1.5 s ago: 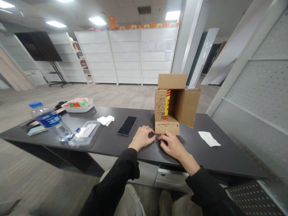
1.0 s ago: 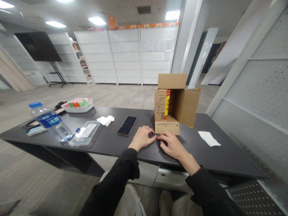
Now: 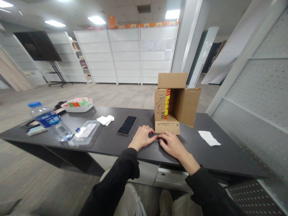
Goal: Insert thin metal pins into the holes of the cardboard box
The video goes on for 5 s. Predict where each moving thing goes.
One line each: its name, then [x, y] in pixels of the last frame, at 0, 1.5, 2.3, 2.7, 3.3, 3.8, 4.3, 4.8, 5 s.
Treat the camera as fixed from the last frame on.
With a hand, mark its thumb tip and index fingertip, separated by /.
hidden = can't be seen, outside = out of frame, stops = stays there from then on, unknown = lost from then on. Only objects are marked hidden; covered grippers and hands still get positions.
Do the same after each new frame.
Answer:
thin metal pin: hidden hidden hidden [161, 138] [168, 128] [171, 122] [170, 121] [167, 121] [167, 120]
right hand: [160, 140]/[157, 139] [165, 138]/[163, 140] [164, 139]/[160, 140] [164, 140]/[160, 140] [170, 130]/[168, 127] [173, 125]/[173, 123] [172, 124]/[173, 123] [170, 124]/[170, 121] [170, 124]/[170, 121]

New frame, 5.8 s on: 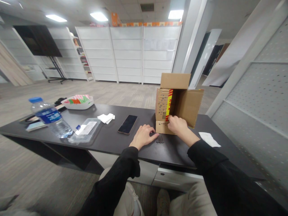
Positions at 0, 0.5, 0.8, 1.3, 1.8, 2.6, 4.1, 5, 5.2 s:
left hand: [158, 135]/[154, 134] [159, 135]/[154, 134] [158, 135]/[154, 134] [158, 135]/[154, 134] [158, 135]/[154, 134] [158, 134]/[154, 134] [153, 129]/[153, 131] stops
right hand: [171, 122]/[171, 121] [172, 123]/[172, 121] [173, 121]/[173, 120] [173, 132]/[172, 131] [168, 140]/[167, 140] [166, 143]/[164, 142] [158, 142]/[155, 136] [158, 139]/[155, 137] [158, 137]/[155, 137]

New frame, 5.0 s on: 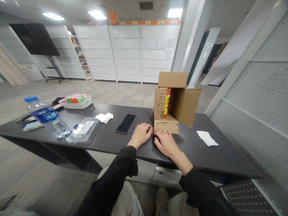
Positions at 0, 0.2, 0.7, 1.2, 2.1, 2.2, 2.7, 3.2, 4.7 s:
thin metal pin: hidden hidden [153, 128] [154, 128] [161, 124] [162, 122] [162, 122] [161, 121] hidden
right hand: [155, 138]/[153, 136] [156, 136]/[153, 136] [155, 130]/[154, 133] [155, 129]/[154, 132] [164, 123]/[160, 123] [165, 123]/[162, 123] [165, 122]/[161, 121] [163, 122]/[160, 121] [159, 132]/[156, 132]

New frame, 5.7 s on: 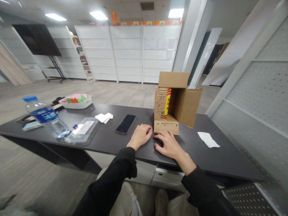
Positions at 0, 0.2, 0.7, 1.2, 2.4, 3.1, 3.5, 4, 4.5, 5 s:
right hand: [156, 144]/[153, 139] [156, 144]/[153, 139] [157, 142]/[153, 139] [156, 140]/[153, 138] [160, 123]/[158, 125] [162, 122]/[160, 123] stops

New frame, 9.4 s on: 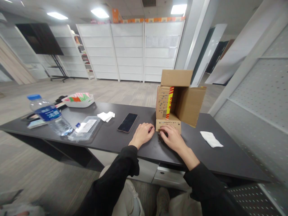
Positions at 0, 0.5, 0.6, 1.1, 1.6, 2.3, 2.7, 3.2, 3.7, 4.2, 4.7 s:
thin metal pin: hidden hidden hidden hidden hidden [158, 134] [159, 131] [159, 130] [161, 124] stops
right hand: [161, 132]/[159, 131] [159, 139]/[157, 137] [159, 140]/[157, 136] [158, 141]/[155, 136] [158, 141]/[156, 136] [158, 136]/[157, 136] [160, 130]/[159, 132] [160, 131]/[158, 132] [162, 124]/[159, 124] stops

